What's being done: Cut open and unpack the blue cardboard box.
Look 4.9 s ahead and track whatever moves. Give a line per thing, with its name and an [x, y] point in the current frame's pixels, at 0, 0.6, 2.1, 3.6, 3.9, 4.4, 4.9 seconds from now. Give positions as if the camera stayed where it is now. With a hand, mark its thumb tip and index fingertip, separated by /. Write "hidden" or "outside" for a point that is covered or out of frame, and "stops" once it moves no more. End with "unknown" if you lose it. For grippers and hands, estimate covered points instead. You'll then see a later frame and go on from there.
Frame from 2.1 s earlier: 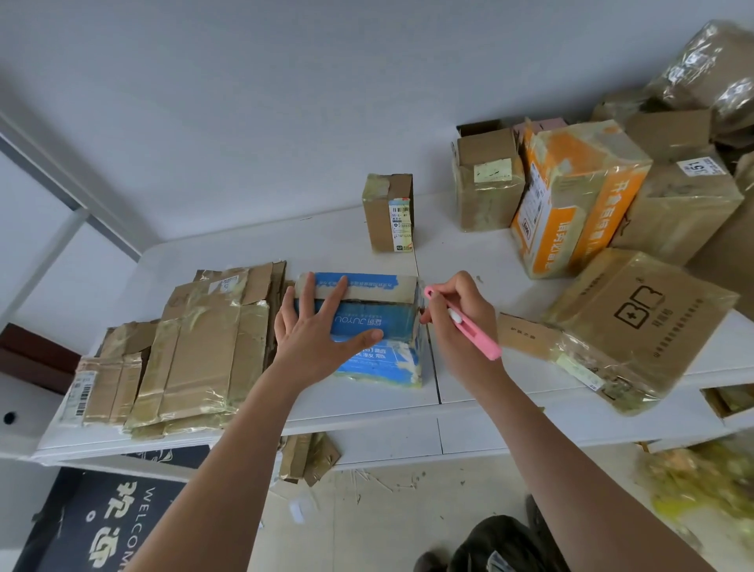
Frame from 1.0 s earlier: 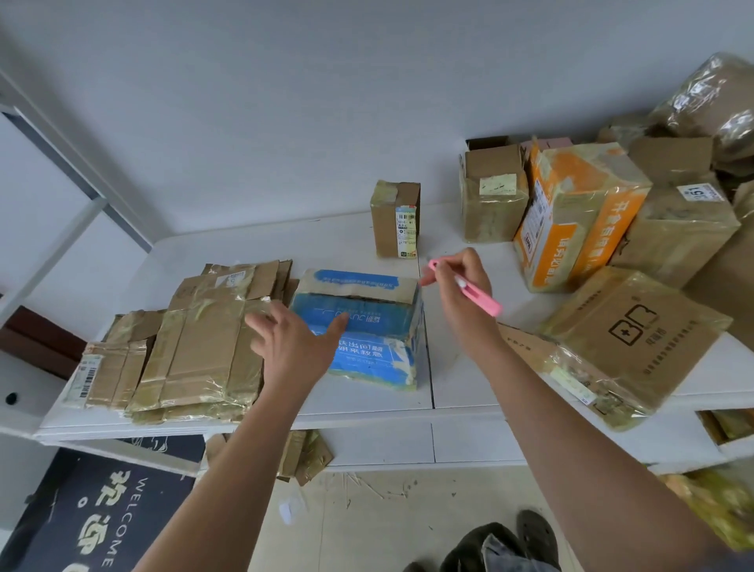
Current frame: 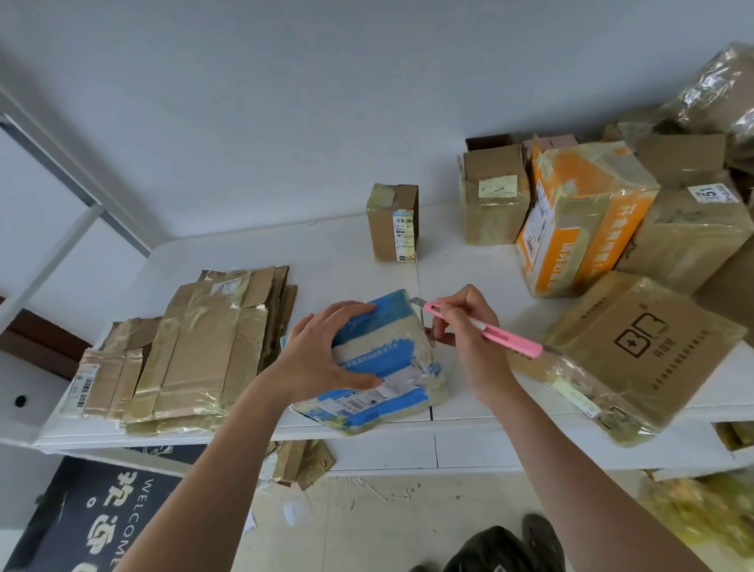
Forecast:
blue printed cardboard box: [368, 363] [365, 363] [362, 349] [345, 359] [356, 357] [352, 362] [345, 342]
pink utility knife: [481, 327] [477, 324] [490, 354] [425, 386] stops
left hand: [378, 378]/[374, 309] [377, 377]/[373, 307] [381, 331]/[334, 284] [313, 343]/[312, 345] [320, 337]/[298, 326] [348, 343]/[303, 320] [287, 341]/[300, 336]
right hand: [440, 303]/[442, 315] [433, 302]/[441, 315] [465, 319]/[463, 320] [347, 327]/[341, 328] [384, 320]/[389, 291] [365, 364]/[381, 318] [383, 331]/[392, 281]

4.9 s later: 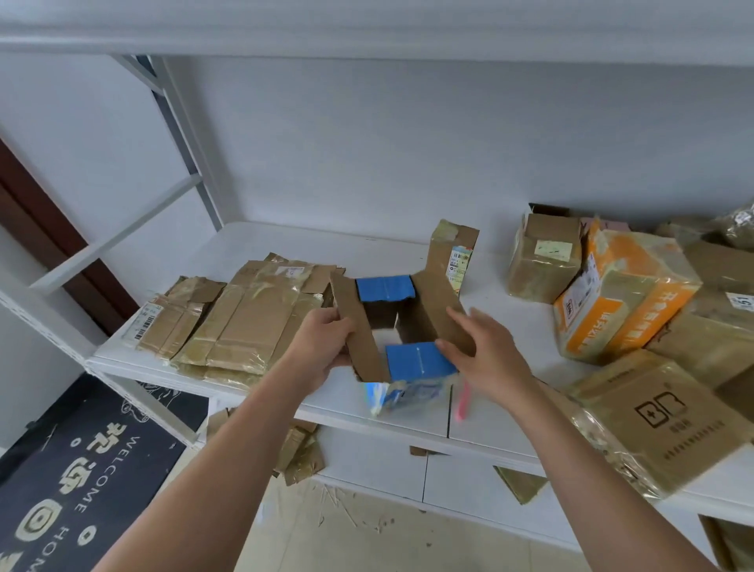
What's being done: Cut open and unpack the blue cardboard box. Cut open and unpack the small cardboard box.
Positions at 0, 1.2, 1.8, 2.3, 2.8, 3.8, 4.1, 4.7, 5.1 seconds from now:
blue printed cardboard box: [401, 340] [401, 340] [392, 360] [396, 359] [280, 280] [251, 317] [255, 318] [252, 304] [252, 304]
small brown cardboard box: [451, 254] [451, 254] [451, 254] [451, 254] [451, 254] [451, 254] [451, 254] [451, 258] [428, 279]
left hand: [354, 325]/[367, 323] [353, 336]/[343, 318] [342, 385]/[335, 390] [346, 362]/[339, 361] [256, 330]/[254, 334] [271, 352]/[241, 311] [265, 357]/[247, 325] [347, 309]/[357, 302] [360, 323]/[364, 311]
right hand: [436, 340]/[451, 301] [473, 350]/[456, 305] [408, 367]/[415, 338] [403, 373]/[417, 344] [323, 298]/[323, 267] [290, 334]/[287, 310] [286, 335]/[283, 315] [452, 273]/[457, 249] [433, 285]/[445, 263]

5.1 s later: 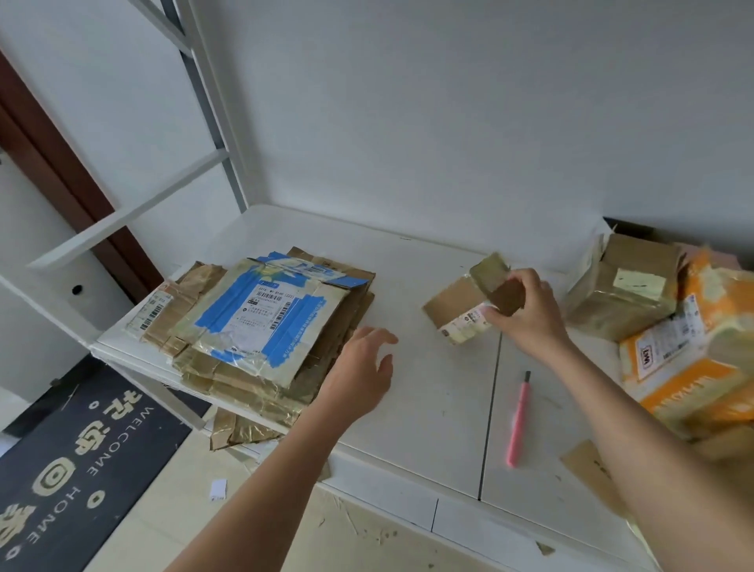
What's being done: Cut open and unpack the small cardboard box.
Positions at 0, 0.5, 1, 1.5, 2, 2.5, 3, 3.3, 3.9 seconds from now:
pink utility knife: [518, 421] [518, 421] [518, 421] [520, 400] [512, 380] [470, 405] [472, 405] [469, 411] [488, 443]
small brown cardboard box: [474, 301] [436, 403] [425, 408] [427, 424] [436, 431] stops
left hand: [388, 350]/[395, 335] [420, 401]/[395, 352] [404, 395]/[388, 373] [413, 397]/[396, 378] [423, 401]/[411, 377] [417, 398]/[402, 378] [402, 390]/[398, 387] stops
right hand: [481, 311]/[499, 286] [492, 385]/[487, 437] [485, 448]/[472, 397] [518, 419]/[512, 412] [499, 381]/[497, 364] [446, 389]/[442, 386] [441, 390]/[436, 387] [439, 392]/[432, 387] [450, 426]/[442, 424]

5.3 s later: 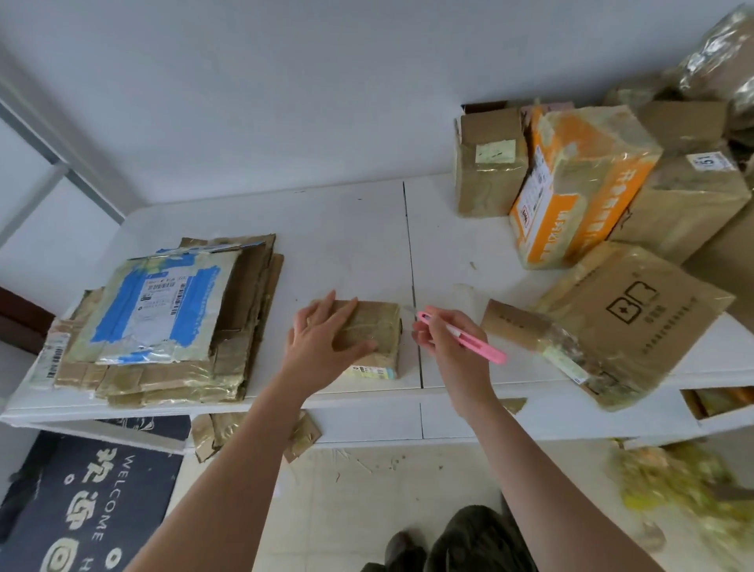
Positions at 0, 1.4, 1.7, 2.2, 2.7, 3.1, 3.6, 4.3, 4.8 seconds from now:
pink utility knife: [462, 337] [455, 351] [449, 352] [434, 362] [443, 350] [448, 362] [443, 359] [439, 352] [440, 352]
right hand: [432, 317]/[423, 316] [429, 323]/[431, 334] [422, 323]/[424, 333] [408, 335]/[412, 347] [421, 319]/[424, 332] [420, 336]/[425, 349] [418, 330]/[422, 338] [415, 321]/[418, 332] [417, 321]/[420, 334]

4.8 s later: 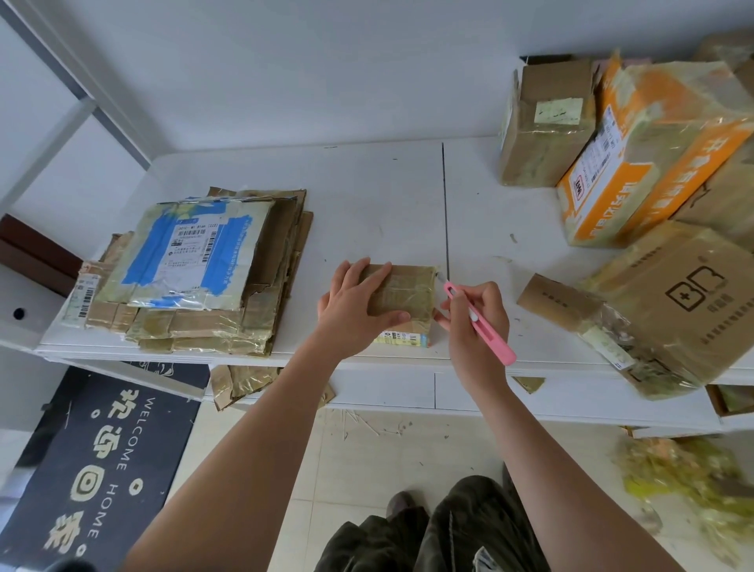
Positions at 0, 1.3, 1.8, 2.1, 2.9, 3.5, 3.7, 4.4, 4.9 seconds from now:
pink utility knife: [479, 323] [478, 349] [505, 347] [505, 339] [493, 313] [481, 300] [488, 301] [493, 305] [500, 327]
small brown cardboard box: [396, 304] [394, 305] [383, 300] [375, 310] [402, 295] [401, 295] stops
left hand: [407, 311]/[386, 259] [406, 311]/[384, 261] [401, 299]/[364, 267] [383, 271]/[345, 255] [411, 298]/[385, 256] [398, 285]/[386, 259] [398, 282]/[387, 253] [395, 278]/[389, 258] [396, 280]/[390, 260]
right hand: [457, 289]/[458, 303] [451, 315]/[456, 329] [477, 311]/[482, 325] [479, 309]/[484, 316] [465, 280]/[466, 286] [458, 270]/[461, 278] [464, 273]/[466, 279] [467, 275]/[470, 289] [470, 300]/[475, 311]

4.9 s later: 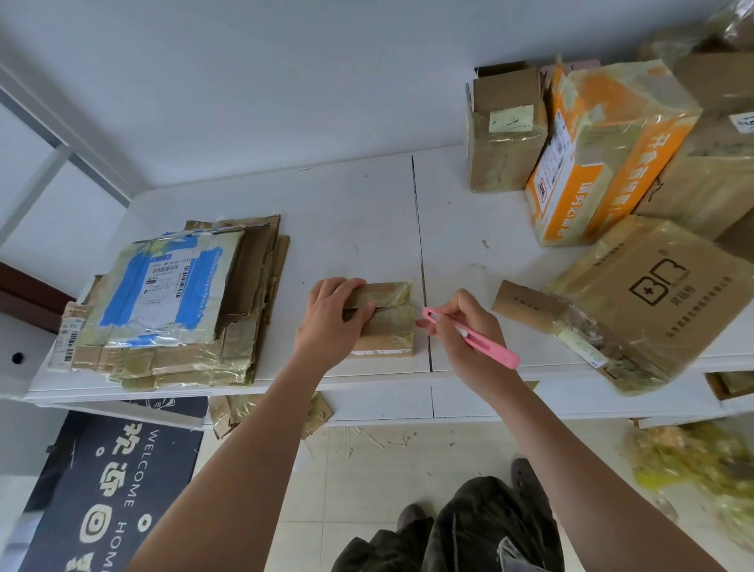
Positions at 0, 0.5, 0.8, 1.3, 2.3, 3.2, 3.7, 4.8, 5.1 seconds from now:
pink utility knife: [470, 337] [474, 367] [478, 363] [441, 323] [408, 283] [408, 283] [418, 300] [453, 322] [450, 320]
small brown cardboard box: [376, 318] [376, 319] [375, 317] [346, 330] [343, 351] [360, 338] [368, 333] [373, 347] [372, 347]
left hand: [369, 298]/[363, 278] [370, 299]/[364, 279] [365, 297]/[358, 279] [341, 306]/[326, 330] [338, 349]/[321, 371] [342, 335]/[337, 355] [380, 321]/[339, 315] [384, 345]/[368, 318] [384, 345]/[369, 317]
right hand: [439, 313]/[446, 323] [442, 336]/[450, 348] [443, 334]/[455, 348] [454, 305]/[445, 289] [332, 345]/[362, 310] [363, 342]/[381, 315] [432, 313]/[415, 301] [419, 307]/[412, 307] [415, 305]/[410, 305]

